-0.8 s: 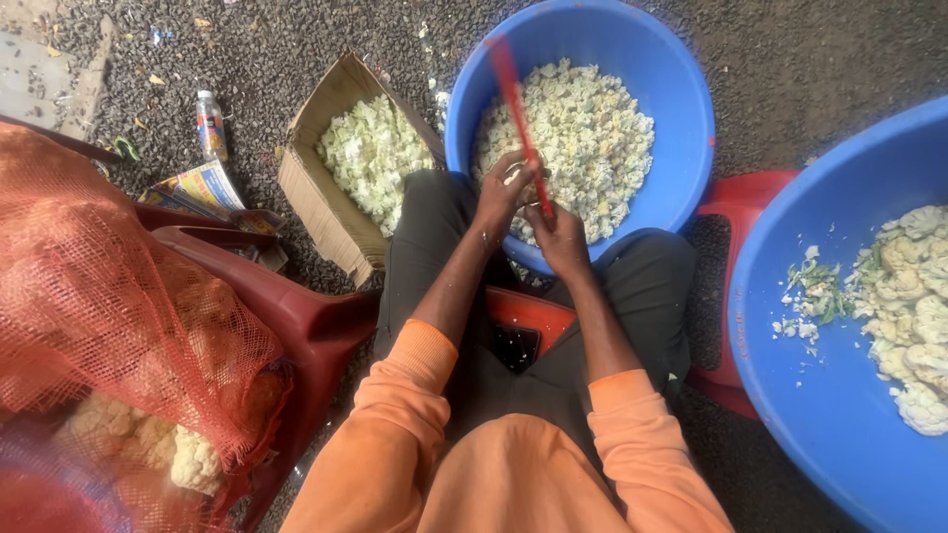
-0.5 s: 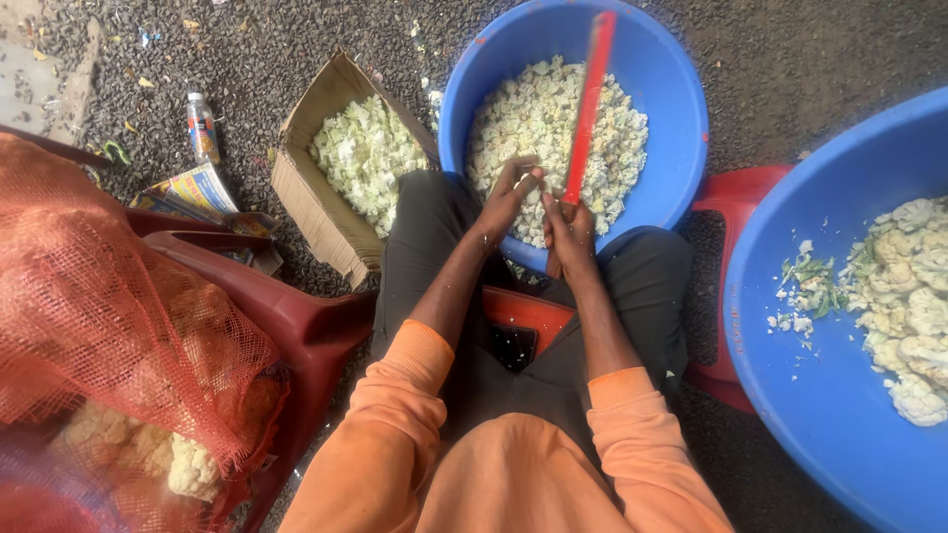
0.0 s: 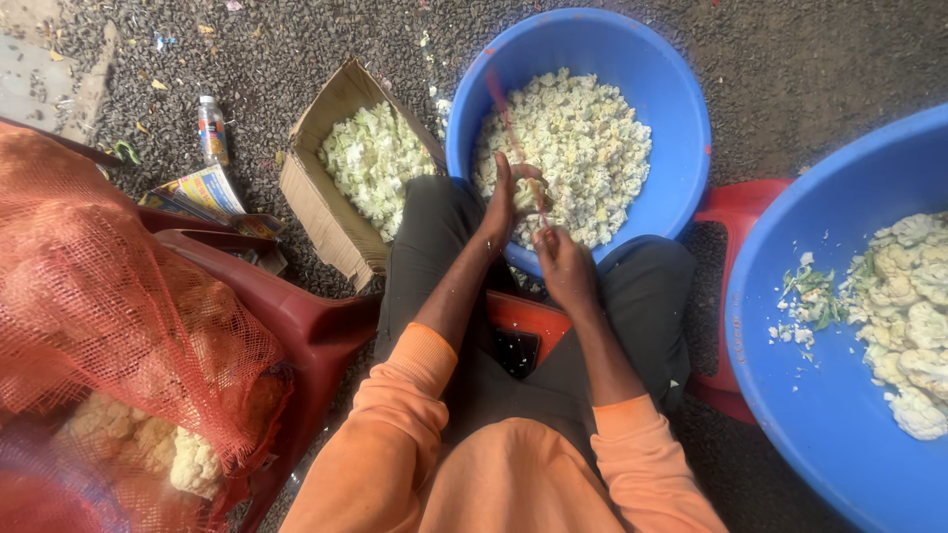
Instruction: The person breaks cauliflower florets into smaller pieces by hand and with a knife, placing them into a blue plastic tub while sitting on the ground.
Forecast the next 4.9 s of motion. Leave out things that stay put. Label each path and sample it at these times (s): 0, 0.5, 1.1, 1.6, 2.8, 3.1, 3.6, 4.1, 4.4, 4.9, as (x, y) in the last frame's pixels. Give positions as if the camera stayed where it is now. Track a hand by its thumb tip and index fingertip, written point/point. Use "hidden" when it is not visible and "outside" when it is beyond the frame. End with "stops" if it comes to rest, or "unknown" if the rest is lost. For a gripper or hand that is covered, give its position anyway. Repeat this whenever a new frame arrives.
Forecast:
long red knife: (523, 175) (524, 153) (541, 103) (565, 125) (576, 143) (580, 140) (518, 151) (560, 146) (559, 167) (567, 156)
cauliflower floret: (526, 194) (540, 187) (518, 166) (516, 167) (532, 181) (532, 176) (521, 179) (520, 173) hidden hidden
left hand: (502, 162)/(536, 180) (544, 191)/(545, 174) (499, 154)/(523, 148) (516, 159)/(511, 145) (536, 173)/(548, 159) (535, 182)/(542, 160) (535, 167)/(541, 164) (527, 171)/(528, 154) (529, 180)/(530, 164) (777, 269)/(785, 252)
right hand: (535, 234)/(544, 242) (521, 233)/(523, 241) (499, 183)/(511, 192) (549, 193)/(553, 203) (544, 202)/(547, 208) (552, 203)/(555, 203) (523, 214)/(529, 217) (538, 200)/(531, 213) (541, 210)/(536, 216) (541, 210)/(536, 210)

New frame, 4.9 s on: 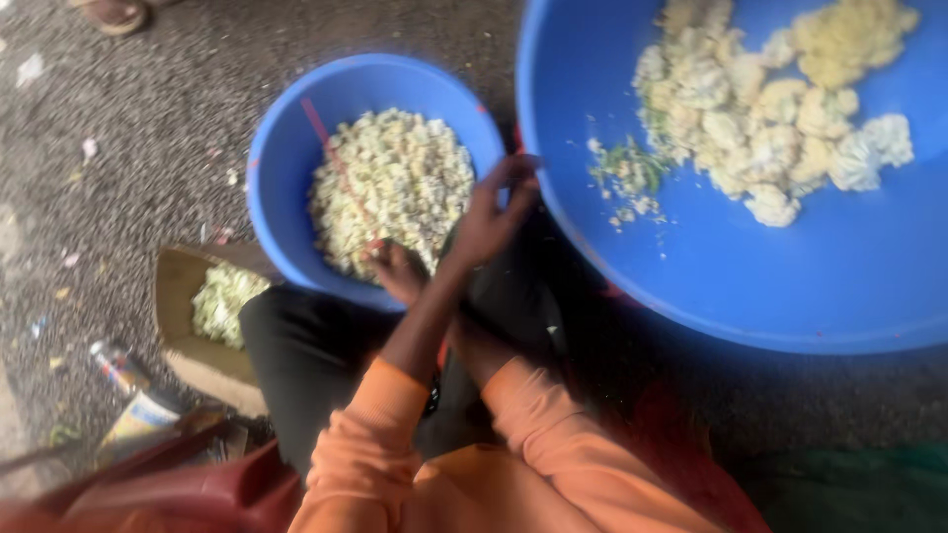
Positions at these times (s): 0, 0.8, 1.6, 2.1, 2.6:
long red knife: (355, 198) (372, 175) (317, 223) (289, 260) (292, 244)
left hand: (530, 184)/(531, 164) (660, 106)/(650, 89) (263, 262)/(307, 244) (253, 271)/(308, 246) (305, 264)/(306, 257)
right hand: (365, 255)/(370, 254) (377, 231)/(382, 238) (359, 285)/(368, 287) (329, 295)/(353, 293) (336, 292)/(352, 290)

